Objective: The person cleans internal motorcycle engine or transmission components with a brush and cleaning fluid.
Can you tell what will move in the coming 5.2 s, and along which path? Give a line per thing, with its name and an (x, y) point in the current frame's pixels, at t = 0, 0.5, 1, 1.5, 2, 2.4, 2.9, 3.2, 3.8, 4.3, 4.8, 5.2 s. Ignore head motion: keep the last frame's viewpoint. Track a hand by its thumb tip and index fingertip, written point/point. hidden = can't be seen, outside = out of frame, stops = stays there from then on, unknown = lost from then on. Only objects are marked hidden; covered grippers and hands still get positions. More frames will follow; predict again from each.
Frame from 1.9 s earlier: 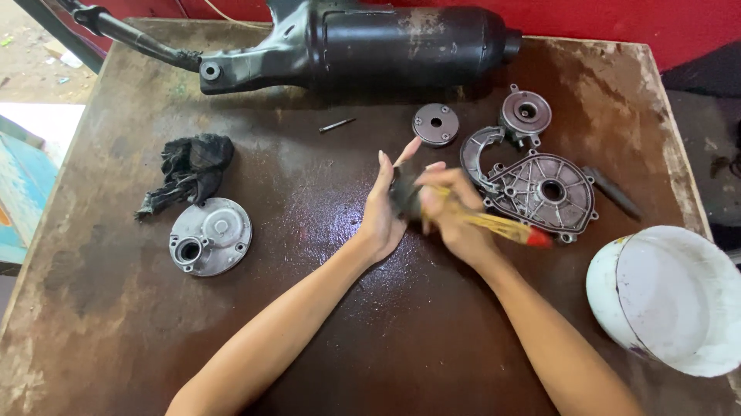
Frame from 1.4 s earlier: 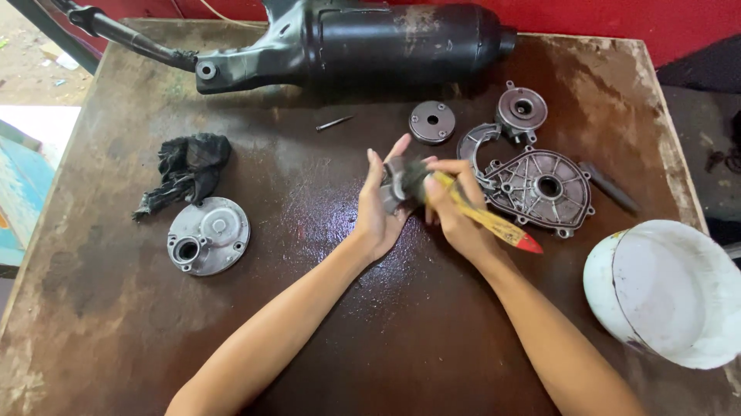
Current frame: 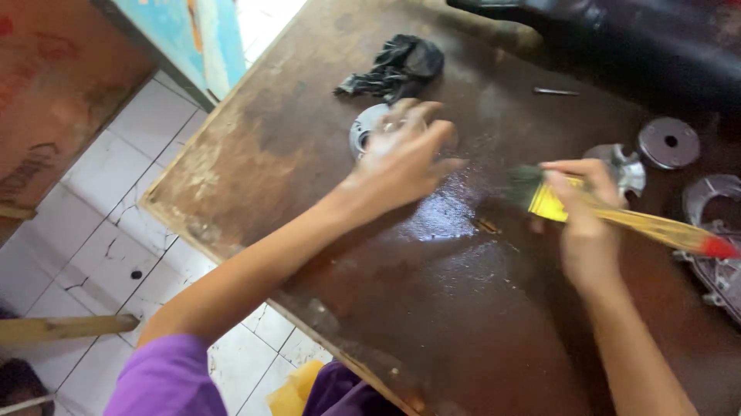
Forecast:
yellow paintbrush with red tip: (619, 215) (489, 158) outside outside (663, 225) (683, 235) (666, 246) (669, 245) (703, 229) (679, 231) (667, 230) (641, 231)
round silver gear cover: (377, 131) (410, 131) (483, 125) (569, 141) (603, 186) (599, 168) (592, 171) (587, 173) (595, 161) (595, 169) (600, 177) (601, 183)
left hand: (458, 168)/(446, 140) (411, 144)/(398, 127) (452, 68)/(500, 91) (559, 92)/(592, 107) (594, 122)/(627, 137) (592, 124)/(615, 134) (587, 123)/(600, 123) (581, 122)/(583, 131) (582, 120)/(591, 125) (588, 127)/(606, 131) (601, 132)/(613, 142) (601, 141)/(619, 143)
right hand: (555, 177)/(548, 173) (443, 125)/(444, 125) outside outside (605, 186)/(603, 176) (648, 179)/(650, 169) (629, 194)/(628, 185) (623, 195)/(620, 187) (680, 177)/(675, 170) (644, 182)/(642, 172) (632, 178)/(624, 170) (614, 177)/(618, 158)

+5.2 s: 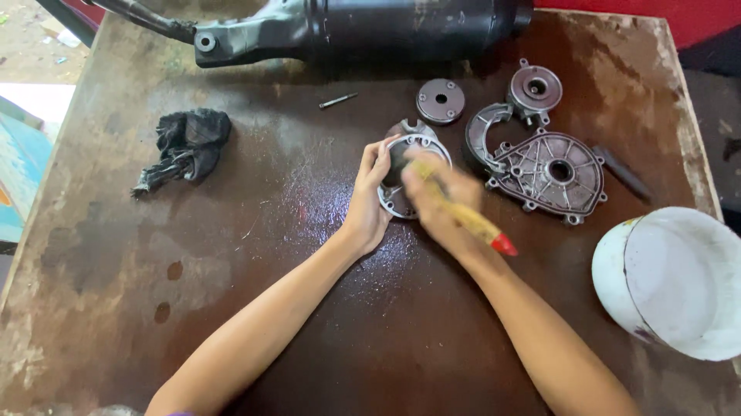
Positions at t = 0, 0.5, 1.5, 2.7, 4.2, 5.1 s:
yellow paintbrush with red tip: (452, 206) (475, 198) (476, 201) (481, 182) (488, 179) (466, 210)
round silver gear cover: (412, 176) (401, 167) (395, 162) (400, 164) (401, 163) (385, 155)
left hand: (382, 149)/(400, 142) (362, 143)/(382, 138) (348, 144)/(374, 143) (354, 145)/(377, 150) (357, 145)/(376, 155) (337, 145)/(360, 148)
right hand: (408, 173)/(406, 154) (428, 173)/(423, 163) (437, 169)/(443, 160) (445, 151)/(447, 142) (451, 150)/(450, 146) (419, 186)/(418, 182)

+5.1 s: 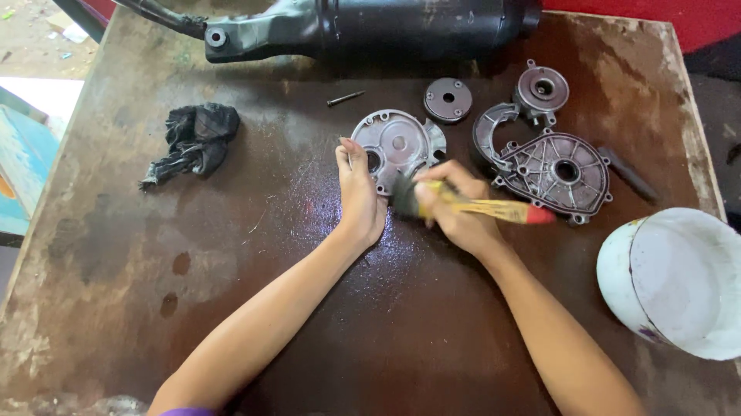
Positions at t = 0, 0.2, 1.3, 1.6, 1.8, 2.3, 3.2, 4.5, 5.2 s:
yellow paintbrush with red tip: (470, 207) (475, 203) (486, 187) (496, 180) (484, 195) (482, 202) (494, 187) (482, 193) (481, 197)
round silver gear cover: (390, 151) (391, 155) (397, 156) (398, 154) (400, 159) (402, 162) (399, 157) (422, 174) (419, 176)
left hand: (343, 140)/(365, 144) (348, 140)/(366, 146) (351, 139)/(373, 146) (354, 139)/(376, 146) (354, 139)/(375, 149) (357, 140)/(379, 147) (354, 143)/(373, 149) (390, 150)/(396, 163) (391, 151)/(396, 161)
right hand: (424, 182)/(423, 178) (427, 178)/(430, 176) (437, 169)/(433, 168) (458, 153)/(455, 145) (433, 178)/(432, 171) (428, 184)/(424, 181) (456, 154)/(454, 149) (440, 156)/(447, 142) (432, 170)/(429, 160)

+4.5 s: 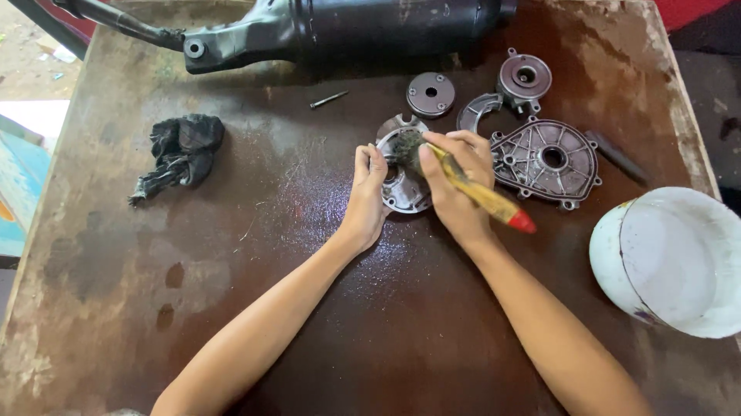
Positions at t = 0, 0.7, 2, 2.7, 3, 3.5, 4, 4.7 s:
yellow paintbrush with red tip: (465, 185) (466, 189) (473, 183) (456, 201) (464, 193) stops
round silver gear cover: (406, 171) (404, 173) (391, 166) stops
left hand: (373, 150)/(381, 163) (373, 151)/(380, 160) (350, 146)/(363, 156) (348, 148)/(359, 155) (346, 148)/(359, 154) (349, 147)/(361, 155) stops
right hand: (421, 152)/(427, 138) (415, 166)/(412, 156) (420, 168)/(419, 167) (405, 183)/(407, 174) (411, 179)/(412, 170) (409, 179)/(409, 173) (413, 181)/(413, 177) (421, 165)/(423, 160)

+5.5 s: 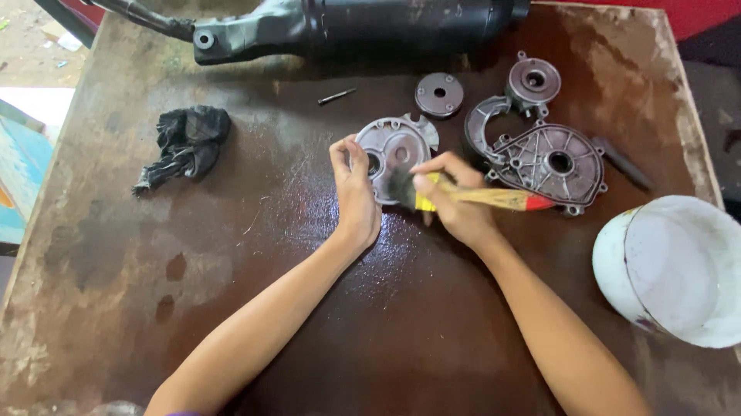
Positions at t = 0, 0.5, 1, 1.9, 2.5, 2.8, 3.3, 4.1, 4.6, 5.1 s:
yellow paintbrush with red tip: (469, 195) (476, 193) (473, 189) (481, 175) (479, 181) (462, 196) (459, 203) (451, 200) (489, 198) (464, 208)
round silver gear cover: (391, 159) (384, 151) (379, 148) (380, 146) (382, 145) (384, 149) (389, 151) (395, 161) (387, 149) (383, 158)
left hand: (347, 142)/(358, 139) (336, 141)/(354, 144) (329, 140)/(351, 134) (332, 138)/(355, 144) (334, 138)/(357, 144) (338, 139)/(358, 148) (341, 138)/(358, 152) (355, 141)/(370, 152) (332, 139)/(342, 120) (324, 139)/(397, 129)
right hand: (417, 182)/(416, 178) (424, 173)/(424, 168) (424, 170)/(425, 168) (435, 150)/(434, 145) (431, 156)/(431, 152) (412, 181)/(411, 173) (401, 196)/(400, 176) (401, 186)/(409, 166) (438, 174)/(437, 166) (410, 183)/(413, 171)

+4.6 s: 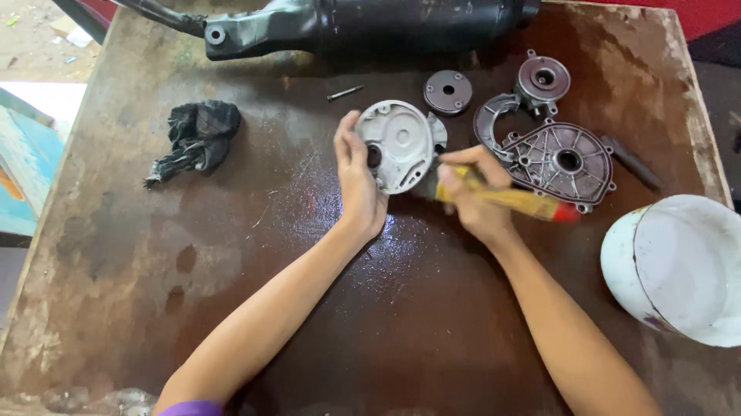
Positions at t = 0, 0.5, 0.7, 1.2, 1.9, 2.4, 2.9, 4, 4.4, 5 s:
yellow paintbrush with red tip: (496, 196) (470, 206) (485, 197) (520, 159) (463, 209) (450, 242) (525, 229) (485, 146) (464, 182) (469, 179)
round silver gear cover: (394, 147) (390, 155) (399, 149) (413, 176) (411, 172) (402, 163) (414, 168) (407, 163) stops
left hand: (340, 135)/(350, 116) (332, 135)/(405, 127) (346, 135)/(405, 114) (383, 149)/(420, 123) (379, 138)/(427, 129) (362, 139)/(411, 116) (374, 144)/(419, 120) (368, 141)/(404, 121) (370, 141)/(409, 126) (374, 142)/(416, 125)
right hand: (444, 172)/(444, 164) (417, 181)/(420, 169) (436, 160)/(436, 157) (471, 118)/(473, 117) (402, 196)/(402, 180) (402, 216)/(403, 205) (461, 210)/(466, 195) (421, 130)/(422, 124) (405, 153)/(407, 144) (412, 165)/(414, 154)

